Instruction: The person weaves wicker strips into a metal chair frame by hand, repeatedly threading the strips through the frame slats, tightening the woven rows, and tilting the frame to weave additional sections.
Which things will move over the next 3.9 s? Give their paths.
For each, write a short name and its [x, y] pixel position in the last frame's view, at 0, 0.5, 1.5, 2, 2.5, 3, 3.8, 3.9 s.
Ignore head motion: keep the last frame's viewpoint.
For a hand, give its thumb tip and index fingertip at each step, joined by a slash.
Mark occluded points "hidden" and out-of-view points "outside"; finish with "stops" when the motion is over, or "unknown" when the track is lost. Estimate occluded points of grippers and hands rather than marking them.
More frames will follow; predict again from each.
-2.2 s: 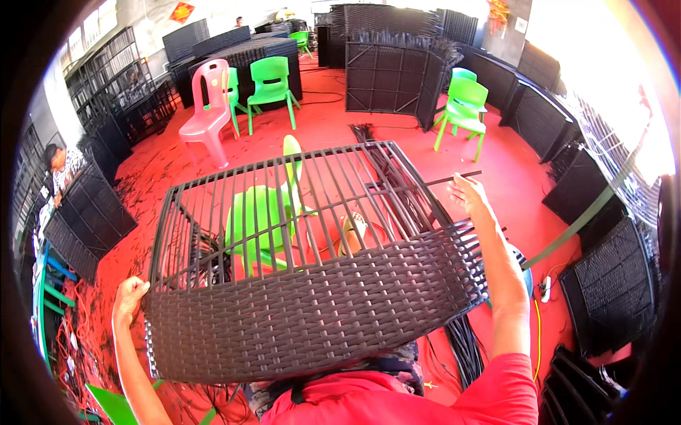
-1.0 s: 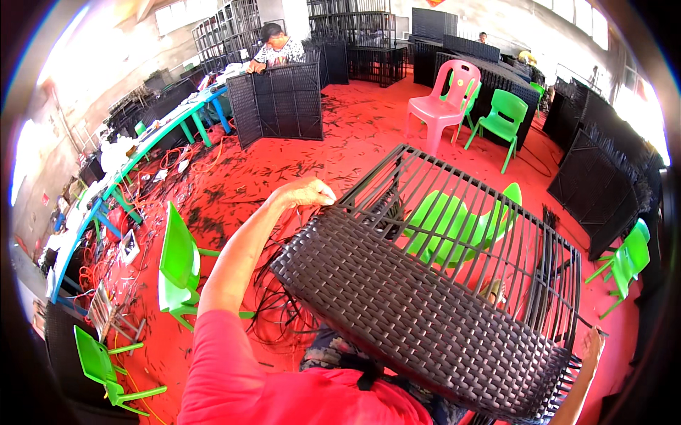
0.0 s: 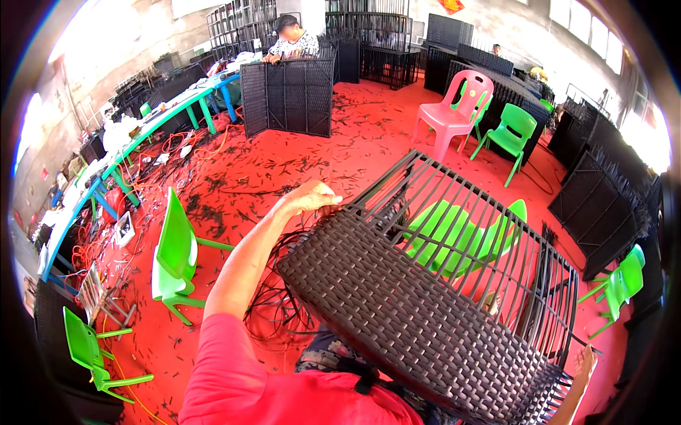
metal chair frame with dark wicker weave: [432, 276] [432, 276] [432, 276] [432, 276] [476, 318] stops
dark wicker strip: [464, 256] [462, 254] [489, 292] [504, 304] [513, 318] [510, 319] [504, 315] [505, 316]
left hand: [340, 196]/[334, 205] [346, 190]/[346, 196] [296, 173]/[295, 177] [422, 239]/[423, 234] [470, 326]/[476, 294] [466, 336]/[477, 300] [470, 307]/[476, 288] [471, 313]/[478, 293]
right hand: [591, 344]/[589, 345] [592, 343]/[590, 344] [574, 361]/[574, 364] [583, 343]/[588, 339] [533, 342]/[544, 331] [537, 349]/[543, 340] [547, 354]/[548, 352] [548, 354]/[549, 353]

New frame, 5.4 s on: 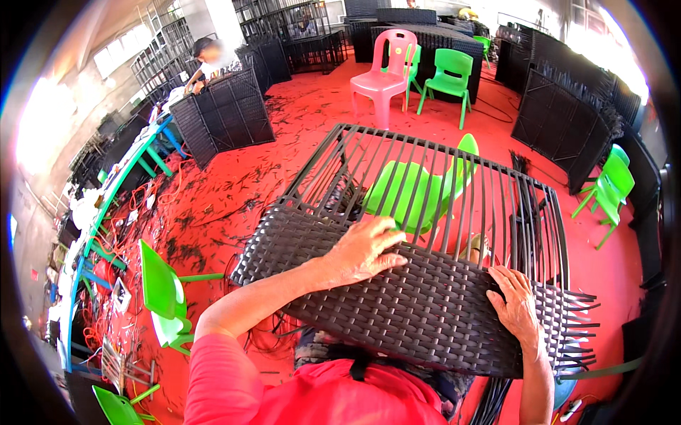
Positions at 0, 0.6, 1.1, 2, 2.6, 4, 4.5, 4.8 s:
metal chair frame with dark wicker weave: [415, 250] [410, 252] [424, 235] [388, 250] [408, 251] [420, 244] stops
dark wicker strip: hidden hidden hidden hidden hidden [418, 360] [465, 314] [462, 289]
left hand: [399, 260]/[398, 230] [318, 218]/[319, 206] [285, 192]/[278, 189] [288, 207]/[281, 204] [319, 222]/[307, 209] [477, 307]/[482, 306] [448, 284]/[454, 290] [411, 196]/[427, 216]
right hand: [492, 291]/[496, 267] [497, 287]/[506, 261] [531, 397]/[523, 393] [444, 397]/[443, 394] [485, 337]/[483, 337] [478, 348]/[468, 354] [478, 346]/[475, 350] [493, 352]/[488, 346]

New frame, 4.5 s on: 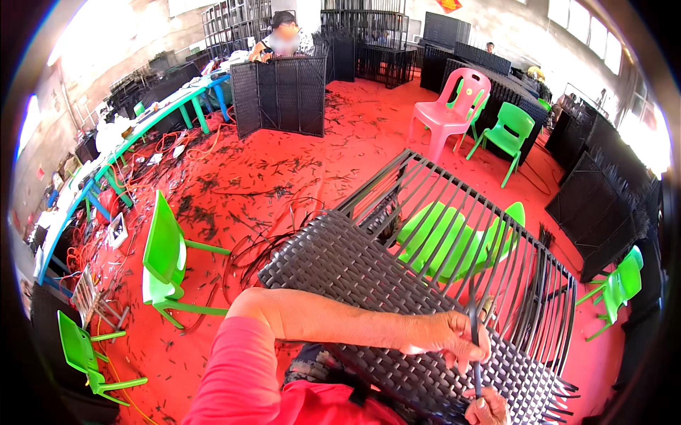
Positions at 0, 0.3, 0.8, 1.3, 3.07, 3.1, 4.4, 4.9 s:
metal chair frame with dark wicker weave: [431, 285] [431, 285] [431, 285] [431, 285] [430, 296] [430, 296] [415, 294] [421, 293]
dark wicker strip: [477, 377] [483, 355] [496, 405] outside [557, 373] [558, 372] [547, 357] [544, 349]
left hand: [480, 351]/[481, 356] [477, 262]/[482, 284] [492, 320]/[489, 326] [525, 399]/[522, 403] [553, 366]/[553, 357] [554, 365]/[554, 357] [539, 352]/[538, 349] [541, 340]/[537, 337]
right hand: [472, 406]/[468, 409] [482, 414]/[480, 408] outside outside [559, 371]/[555, 373] [560, 372]/[557, 372] [557, 357]/[555, 356] [554, 347]/[548, 346]

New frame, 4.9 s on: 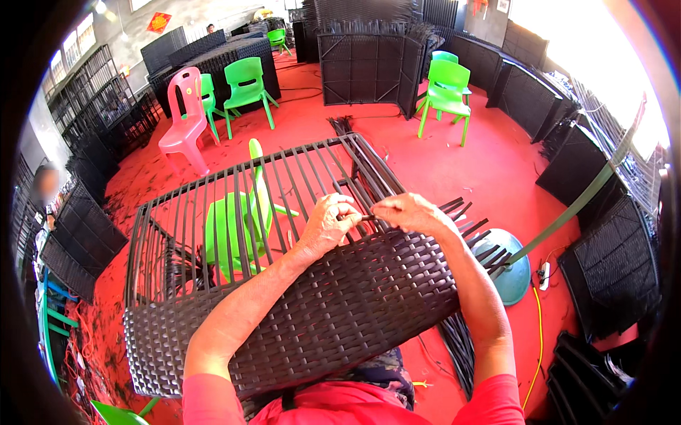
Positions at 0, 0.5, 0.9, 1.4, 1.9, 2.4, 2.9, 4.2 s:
metal chair frame with dark wicker weave: [282, 268] [280, 271] [277, 270] [270, 271] [262, 275] [256, 277] stops
dark wicker strip: [375, 217] [376, 227] [373, 221] [343, 229] [342, 227] [323, 234] [311, 230] [294, 252]
left hand: [360, 215]/[356, 216] [352, 222]/[349, 216] [353, 220]/[349, 219] [325, 224]/[322, 231] [324, 228]/[320, 224] [301, 243]/[300, 235] [288, 234]/[286, 229] [271, 254]/[272, 249]
right hand: [378, 207]/[378, 209] [378, 221]/[383, 223] [374, 210]/[374, 204] [342, 221]/[346, 229] [344, 224]/[348, 220] [322, 229]/[331, 236] [312, 231]/[314, 225] [293, 243]/[305, 243]

